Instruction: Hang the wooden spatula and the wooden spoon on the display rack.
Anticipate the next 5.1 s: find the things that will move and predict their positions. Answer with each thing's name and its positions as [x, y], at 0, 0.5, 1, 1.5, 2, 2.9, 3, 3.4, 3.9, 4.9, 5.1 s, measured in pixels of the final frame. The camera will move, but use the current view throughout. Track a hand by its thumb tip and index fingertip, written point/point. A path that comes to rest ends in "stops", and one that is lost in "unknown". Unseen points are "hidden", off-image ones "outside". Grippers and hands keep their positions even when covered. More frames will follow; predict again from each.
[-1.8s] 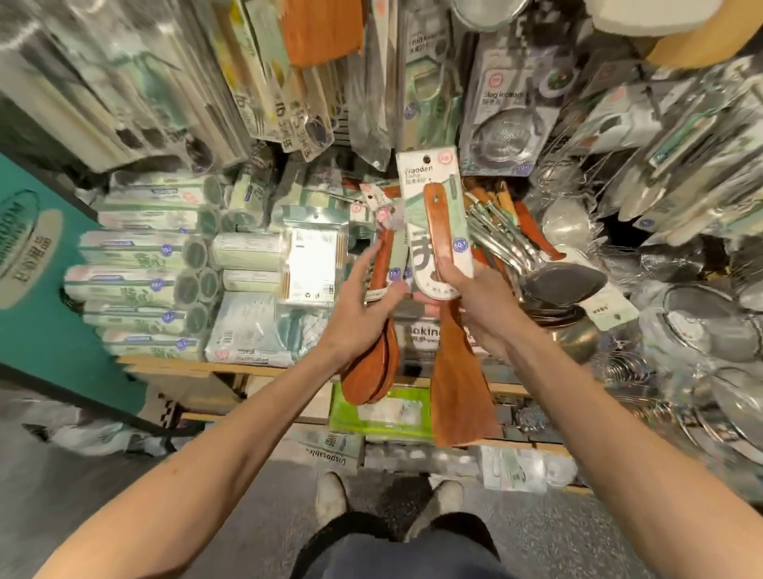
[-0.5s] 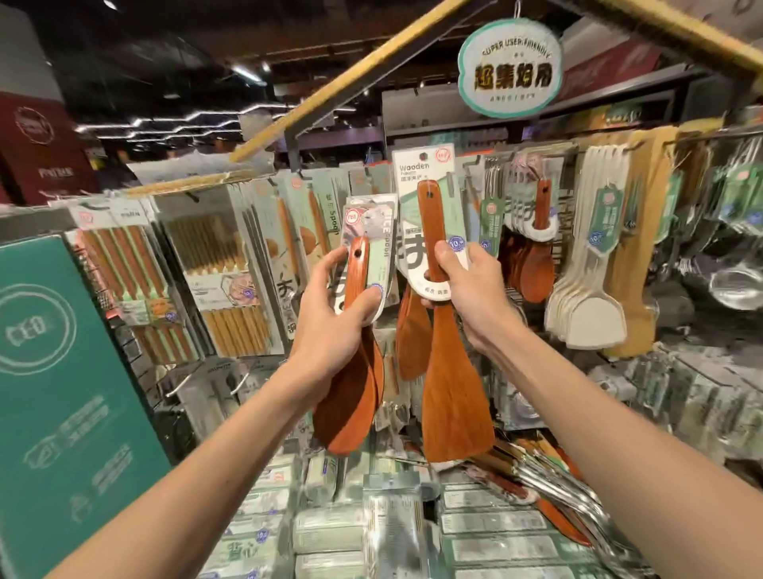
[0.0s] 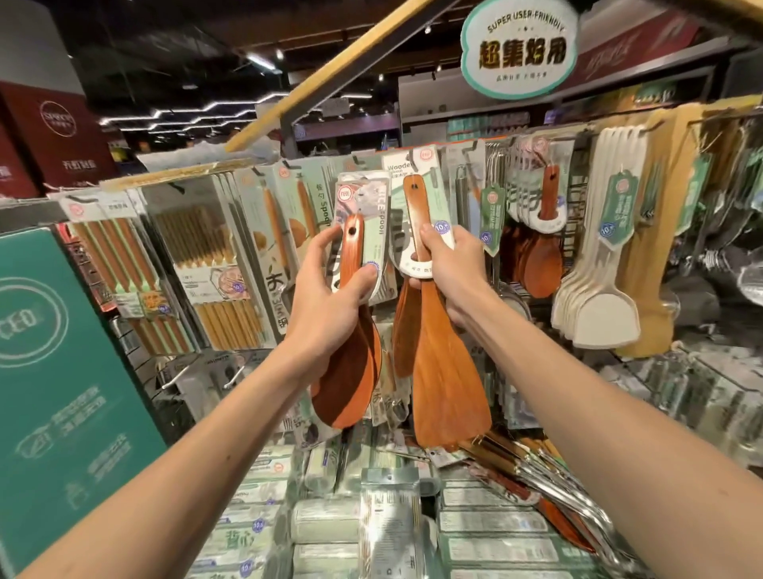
wooden spatula: [432, 304] [411, 274] [417, 261] stops
wooden spoon: [348, 322] [360, 330] [362, 401] [501, 428] [596, 316] [585, 243] [580, 244] [551, 228] [592, 182] hidden hidden
wooden spoon: [373, 340] [383, 352] [399, 396] [582, 403] [601, 308] [632, 279] [633, 279] [628, 286] [588, 319] [536, 256] [529, 241]
left hand: [380, 262]/[352, 218] [388, 288]/[362, 245] [399, 359]/[381, 311] [544, 368]/[525, 337] [602, 246]/[596, 237] [594, 152]/[590, 131] [585, 155]/[581, 139] [551, 190]/[553, 154] [639, 238]/[585, 191] [580, 175]/[574, 149] [567, 178]/[561, 154]
right hand: [424, 227]/[421, 239] [414, 232]/[419, 245] [410, 314]/[386, 339] [593, 358]/[574, 365] [643, 248]/[639, 261] [690, 208]/[674, 225] [690, 207]/[677, 224] [684, 215]/[684, 223] [632, 260]/[623, 256] [585, 211]/[588, 190] [568, 212]/[571, 188]

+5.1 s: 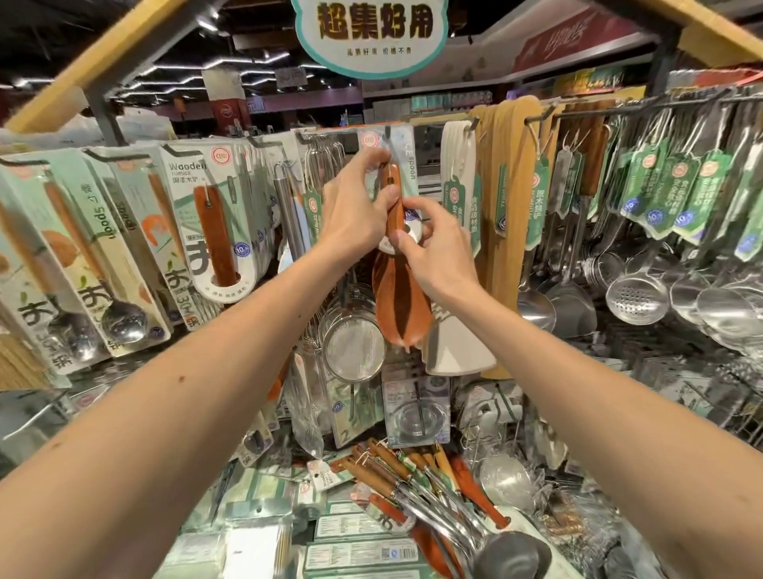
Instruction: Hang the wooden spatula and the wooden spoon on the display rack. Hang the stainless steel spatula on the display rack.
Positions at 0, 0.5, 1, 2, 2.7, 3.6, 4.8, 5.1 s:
steel spatula with wooden handle: hidden hidden hidden hidden [386, 515] [314, 532] outside outside
steel spatula with wooden handle: hidden hidden hidden [455, 514] [437, 519] [365, 515] outside outside
left hand: [391, 184]/[387, 153] [394, 239]/[381, 192] [385, 550]/[389, 559] [434, 485]/[409, 511] [405, 504]/[392, 518] [324, 496]/[330, 508] outside outside
right hand: [395, 225]/[402, 195] [402, 293]/[404, 263] [450, 568]/[449, 566] [459, 540]/[466, 517] [462, 527]/[449, 523] [378, 546]/[371, 521] outside outside

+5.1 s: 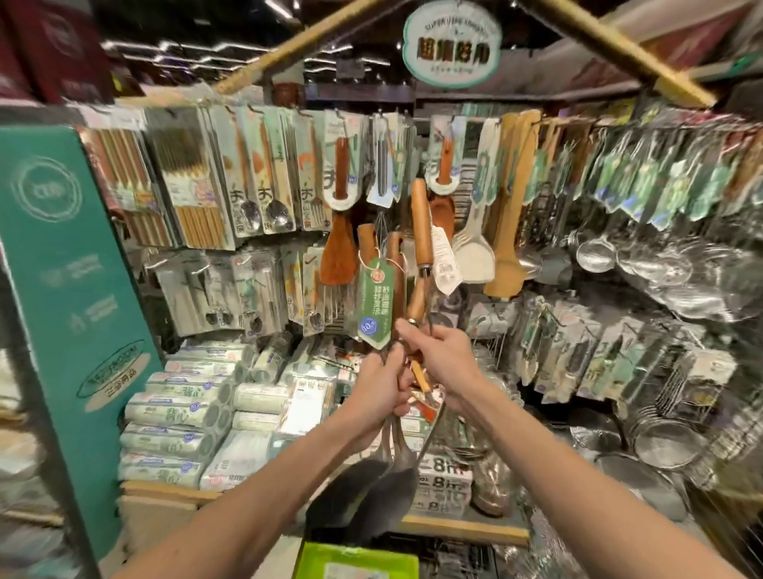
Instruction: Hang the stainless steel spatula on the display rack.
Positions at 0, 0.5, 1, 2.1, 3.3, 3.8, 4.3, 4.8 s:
steel spatula with wooden handle: [381, 376] [370, 317] [351, 305] [481, 304] [604, 269] [604, 223] [613, 222] [640, 215]
steel spatula with wooden handle: [396, 364] [391, 321] [401, 327] [574, 336] [639, 281] [650, 263] [650, 260] [668, 262]
steel spatula with wooden handle: [411, 370] [409, 318] [414, 325] [587, 337] [665, 279] [671, 256] [676, 251] [694, 253]
steel spatula with wooden handle: [428, 316] [425, 272] [433, 286] [593, 299] [679, 227] [688, 208] [690, 210] [709, 206]
left hand: [402, 344]/[412, 360] [400, 296]/[404, 323] [411, 300]/[419, 334] [477, 259]/[485, 274] [610, 248]/[592, 254] [604, 182]/[585, 171] [610, 196]/[597, 183] [642, 179]/[626, 169]
right hand: [393, 322]/[399, 341] [393, 280]/[388, 303] [409, 287]/[393, 319] [571, 294]/[560, 316] [644, 227]/[619, 244] [658, 216]/[636, 228] [658, 218]/[635, 230] [675, 216]/[652, 227]

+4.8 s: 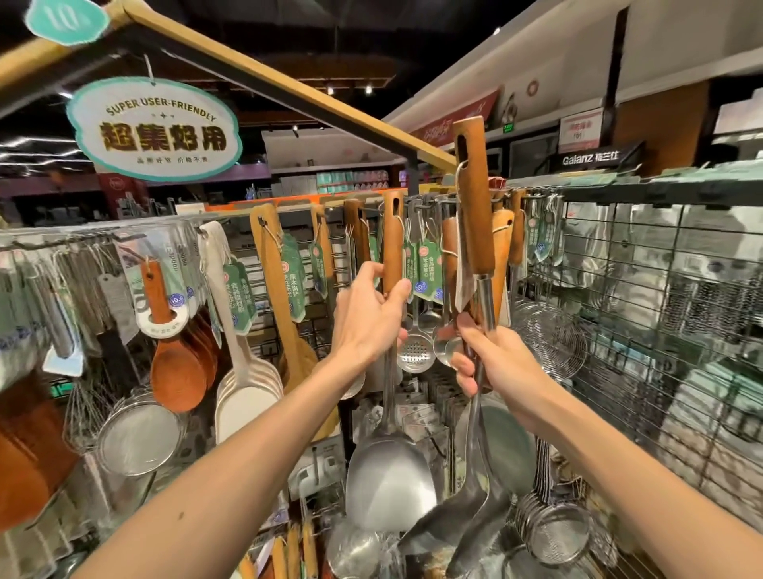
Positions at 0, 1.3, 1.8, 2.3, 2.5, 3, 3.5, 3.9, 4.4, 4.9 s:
steel spatula with wooden handle: [391, 358] [395, 347] [378, 321] [370, 306] [333, 301] [333, 301] [333, 301] [333, 301] [333, 301] hidden
steel spatula with wooden handle: [465, 388] [456, 376] [459, 377] [455, 398] [434, 430] [357, 514] [363, 456] [378, 448] [419, 376] [418, 356]
steel spatula with wooden handle: [489, 370] [480, 367] [479, 367] [477, 387] [459, 409] [417, 504] [482, 425] [490, 390] [479, 353] [480, 335]
steel spatula with wooden handle: [485, 304] [474, 301] [472, 305] [470, 315] [451, 333] [401, 402] [468, 383] [488, 353] [484, 336] [485, 323]
left hand: [405, 278]/[388, 265] [400, 275]/[385, 263] [379, 264]/[369, 261] [376, 294]/[369, 281] [398, 302]/[407, 318] [355, 375]/[378, 374] [377, 344]/[353, 356] [369, 296]/[373, 328] [404, 233]/[385, 218] [392, 216]/[374, 198]
right hand: [454, 323]/[435, 340] [445, 325]/[430, 340] [446, 319]/[431, 341] [447, 343]/[434, 358] [419, 358]/[409, 382] [361, 446]/[338, 462] [439, 366]/[444, 401] [448, 343]/[463, 370] [445, 316]/[455, 341] [447, 309]/[456, 333]

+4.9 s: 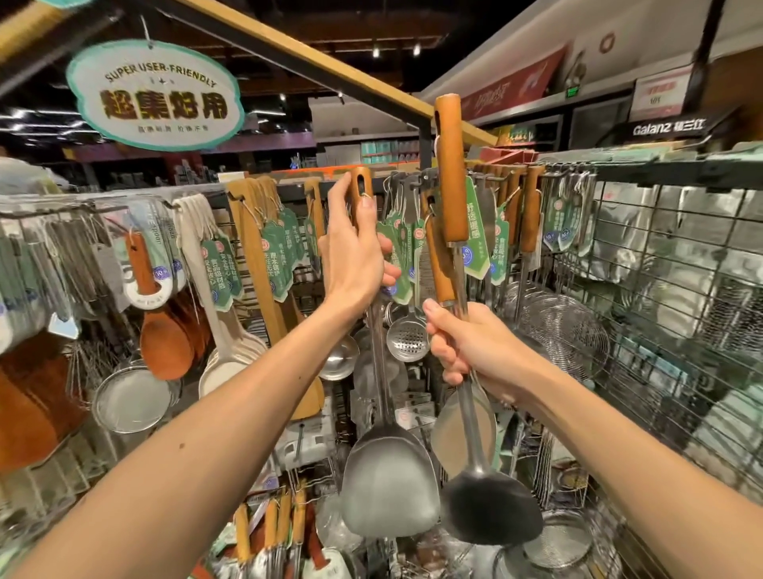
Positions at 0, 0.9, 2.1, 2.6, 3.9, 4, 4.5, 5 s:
steel spatula with wooden handle: [378, 352] [376, 326] [372, 355] stops
steel spatula with wooden handle: [454, 334] [438, 323] [458, 382] [396, 434] [378, 365] [389, 355] [361, 322] [362, 323]
steel spatula with wooden handle: [461, 322] [449, 315] [459, 322] [458, 354] [478, 324] [478, 317] [470, 302] [450, 295]
left hand: [365, 196]/[352, 174] [372, 196]/[372, 190] [393, 223]/[397, 243] [348, 266]/[359, 281] [368, 246]/[366, 255] [374, 241]/[367, 246] [378, 190]/[358, 182] [388, 178]/[388, 180]
right hand: [421, 303]/[427, 331] [410, 302]/[416, 328] [426, 324]/[423, 333] [427, 341]/[393, 371] [449, 308]/[427, 351] [449, 301]/[428, 343] [445, 284]/[424, 326] [426, 279]/[408, 319]

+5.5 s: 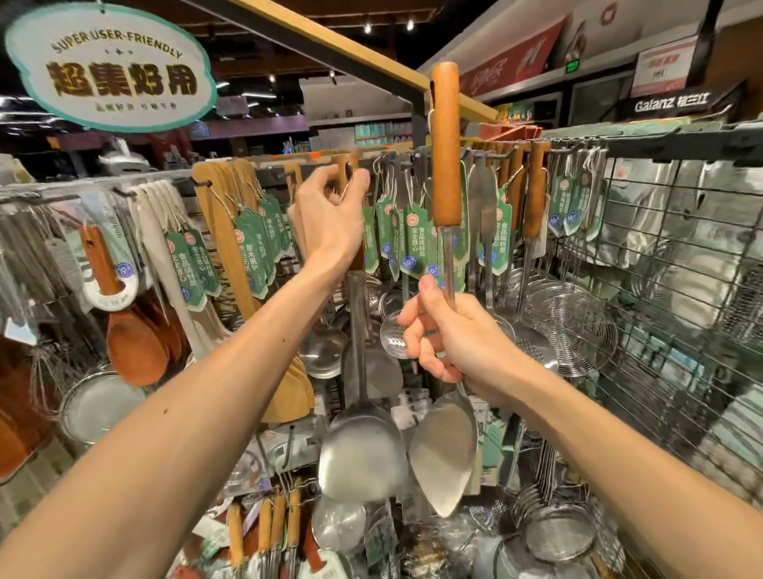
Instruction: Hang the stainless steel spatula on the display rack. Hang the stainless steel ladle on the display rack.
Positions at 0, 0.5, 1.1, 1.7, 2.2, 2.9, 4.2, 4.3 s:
steel spatula with wooden handle: [358, 322] [354, 290] [324, 360] [324, 360] [324, 360] hidden hidden hidden
steel spatula with wooden handle: [449, 286] [440, 310] [402, 378] [363, 389] [393, 344] [366, 305] [338, 361] [338, 361]
left hand: [360, 164]/[354, 170] [363, 181]/[337, 180] [364, 207]/[358, 195] [370, 225]/[351, 216] [369, 161]/[353, 178] [363, 184]/[347, 143] outside outside
right hand: [421, 275]/[400, 321] [411, 298]/[395, 346] [356, 385]/[348, 431] [342, 306]/[365, 280] [360, 220]/[346, 253] [348, 226]/[356, 252] outside outside

